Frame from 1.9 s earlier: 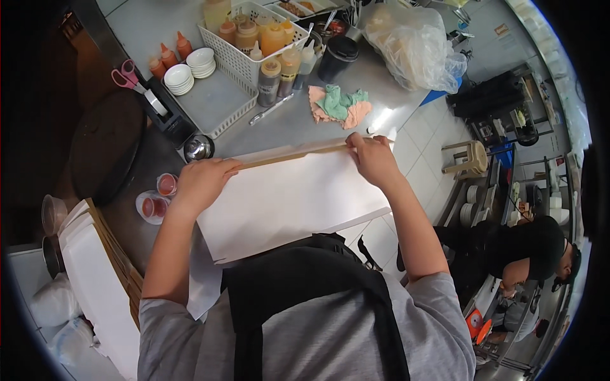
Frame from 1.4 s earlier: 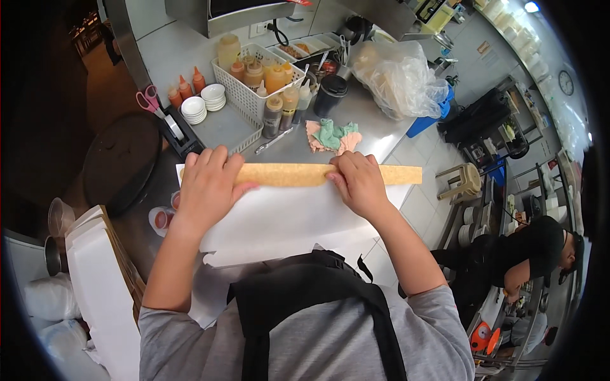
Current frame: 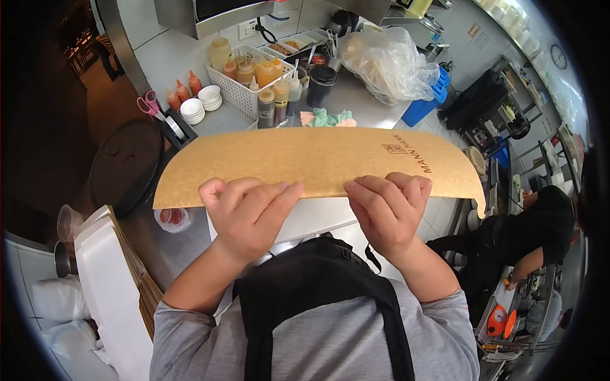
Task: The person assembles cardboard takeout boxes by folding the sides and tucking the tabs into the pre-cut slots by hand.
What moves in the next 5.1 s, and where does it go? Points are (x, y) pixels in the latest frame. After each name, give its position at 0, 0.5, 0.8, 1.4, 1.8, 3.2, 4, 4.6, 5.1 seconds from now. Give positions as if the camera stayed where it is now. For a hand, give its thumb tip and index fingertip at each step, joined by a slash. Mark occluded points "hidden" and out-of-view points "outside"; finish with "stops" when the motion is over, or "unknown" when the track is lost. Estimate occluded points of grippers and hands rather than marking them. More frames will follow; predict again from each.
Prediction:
white and brown cardboard takeout box: (319, 181) (316, 209) (316, 218) (326, 215) (330, 213) (321, 211) (330, 186) (370, 181) (378, 182)
left hand: (286, 200)/(295, 187) (300, 196)/(293, 186) (301, 196)/(287, 194) (306, 192)/(293, 193) (293, 181)/(283, 184) (309, 173)/(296, 172) (302, 154)/(305, 140) (355, 99)/(336, 89) (366, 121)/(381, 90)
right hand: (355, 197)/(352, 184) (346, 191)/(349, 179) (345, 191)/(347, 190) (360, 192)/(367, 193) (403, 184)/(413, 187) (355, 179)/(370, 179) (364, 134)/(355, 103) (442, 125)/(433, 107) (445, 140)/(438, 132)

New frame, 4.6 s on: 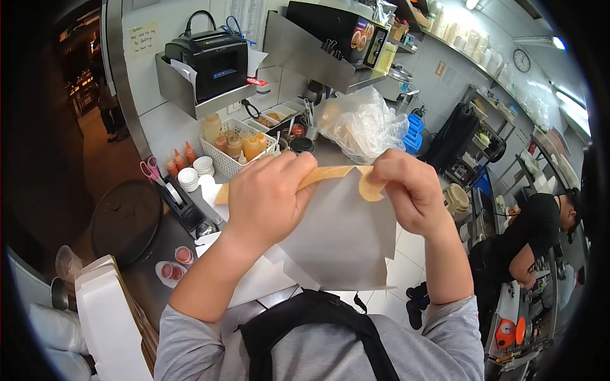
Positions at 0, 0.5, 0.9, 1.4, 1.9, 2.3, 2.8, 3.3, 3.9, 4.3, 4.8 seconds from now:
white and brown cardboard takeout box: (329, 233) (334, 234) (336, 239) (345, 247) (341, 252) (368, 222) (369, 228) (367, 233) (361, 235) (361, 241) (400, 213)
left hand: (318, 177)/(305, 171) (326, 192)/(335, 169) (338, 185)/(331, 162) (336, 206)/(333, 164) (342, 196)/(343, 164) (287, 159)/(269, 118) (283, 179)/(304, 172) (342, 192)/(360, 171) (353, 205)/(363, 183) (359, 203)/(370, 168) (333, 239)/(315, 149)
right hand: (385, 184)/(371, 175) (388, 195)/(376, 192) (384, 207)/(373, 181) (379, 209)/(368, 182) (383, 192)/(372, 156) (460, 160)/(448, 141) (460, 154)/(448, 143) (391, 176)/(380, 149) (374, 187)/(370, 154) (372, 185)/(367, 139) (481, 147)/(479, 120)

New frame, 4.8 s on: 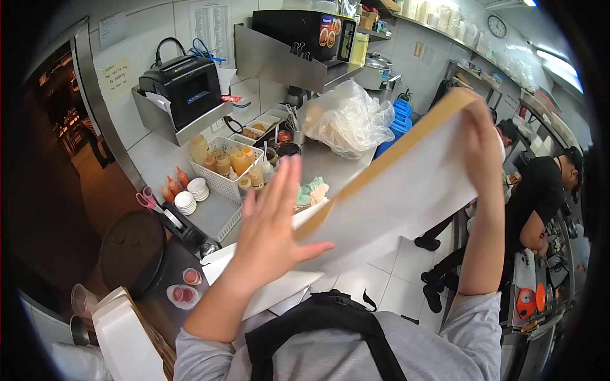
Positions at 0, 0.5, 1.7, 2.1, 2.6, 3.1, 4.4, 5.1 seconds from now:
white and brown cardboard takeout box: (391, 205) (322, 217) (314, 247) (318, 252) (324, 234) (324, 233) (330, 245) (331, 248)
left hand: (325, 241)/(290, 157) (215, 208)/(180, 202) (271, 199)/(288, 190) (258, 194)/(274, 187) (291, 213)/(298, 178) (298, 211)/(307, 194) (309, 219)/(311, 195) (312, 215)/(308, 187)
right hand: (463, 123)/(456, 96) (438, 187)/(433, 175) (315, 203)/(303, 189) (324, 201)/(300, 183) (328, 194)/(318, 174) (328, 194)/(321, 176) (325, 203)/(319, 190) (321, 209)/(309, 183)

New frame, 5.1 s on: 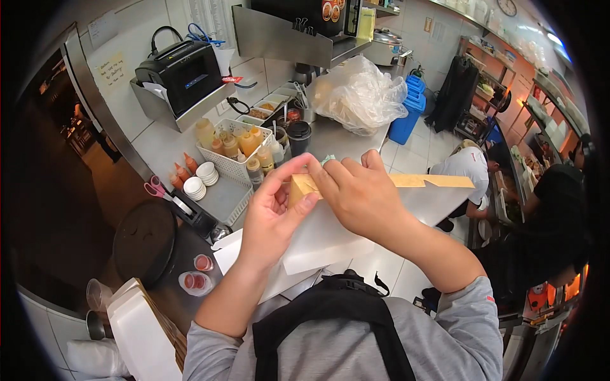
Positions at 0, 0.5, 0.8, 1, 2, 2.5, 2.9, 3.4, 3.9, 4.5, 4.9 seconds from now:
white and brown cardboard takeout box: (338, 233) (345, 210) (341, 219) (341, 225) (345, 237) (341, 231) (334, 232) (338, 233) (345, 231) (340, 226) (339, 226)
left hand: (316, 198)/(311, 167) (307, 195)/(298, 151) (318, 207)/(328, 183) (314, 210)/(330, 189) (324, 203)/(327, 188) (316, 211)/(319, 198) (303, 191)/(313, 177) (300, 191)/(314, 181) (320, 212)/(332, 189) (314, 218)/(307, 161) (315, 212)/(314, 200)
right hand: (327, 190)/(313, 163) (350, 166)/(330, 135) (351, 178)/(340, 150) (349, 182)/(336, 152) (323, 202)/(318, 142) (338, 193)/(318, 153) (341, 192)/(337, 178) (355, 193)/(347, 180) (347, 194)/(340, 175) (350, 195)/(339, 178) (344, 193)/(333, 174)

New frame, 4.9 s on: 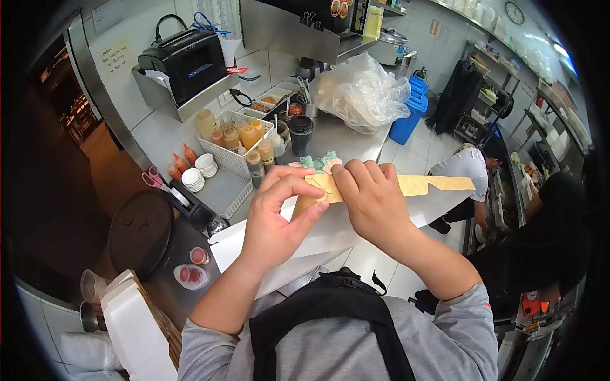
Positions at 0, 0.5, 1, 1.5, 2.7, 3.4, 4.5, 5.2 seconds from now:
white and brown cardboard takeout box: (341, 224) (343, 221) (340, 233) (339, 252) (329, 236) (328, 235) (348, 120) (346, 184)
left hand: (318, 208)/(317, 196) (315, 219)/(322, 206) (314, 215)/(317, 196) (299, 206)/(307, 195) (294, 207)/(301, 184) (299, 221)/(297, 181) (273, 85)/(278, 49) (350, 95)/(353, 69)
right hand: (348, 191)/(338, 171) (351, 193)/(338, 178) (347, 198)/(332, 180) (344, 208)/(330, 193) (321, 197)/(318, 186) (326, 203)/(325, 200) (474, 52)/outside (471, 103)/(457, 101)

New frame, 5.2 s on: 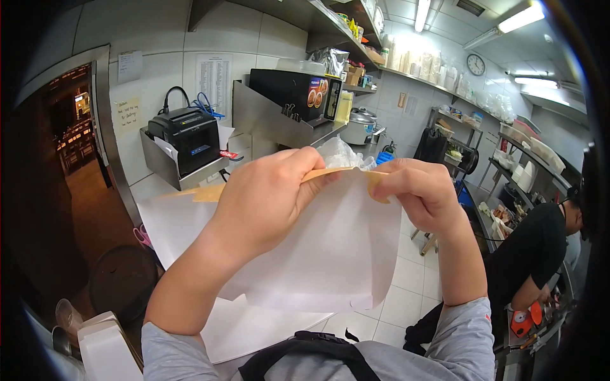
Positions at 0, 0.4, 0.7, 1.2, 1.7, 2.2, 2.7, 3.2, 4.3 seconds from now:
white and brown cardboard takeout box: (310, 243) (279, 239) (260, 239) (279, 244) (279, 217) (282, 271) (140, 346) outside outside
flat white cardboard box blank: (262, 326) (262, 326) (262, 326) (262, 326) (262, 326) (262, 326) (262, 326) (248, 310) (276, 299)
left hand: (312, 189)/(315, 172) (309, 181)/(312, 164) (313, 188)/(314, 177) (306, 176)/(317, 157) (221, 112)/(219, 104) (256, 253)/(248, 234) (105, 369)/(82, 348) unknown
right hand: (392, 183)/(376, 186) (382, 198)/(367, 183) (375, 205)/(364, 182) (372, 191)/(364, 175) (320, 296)/(326, 225) (323, 292)/(314, 286) (299, 324)/(283, 312) (289, 346)/(270, 331) (291, 343)/(289, 343)

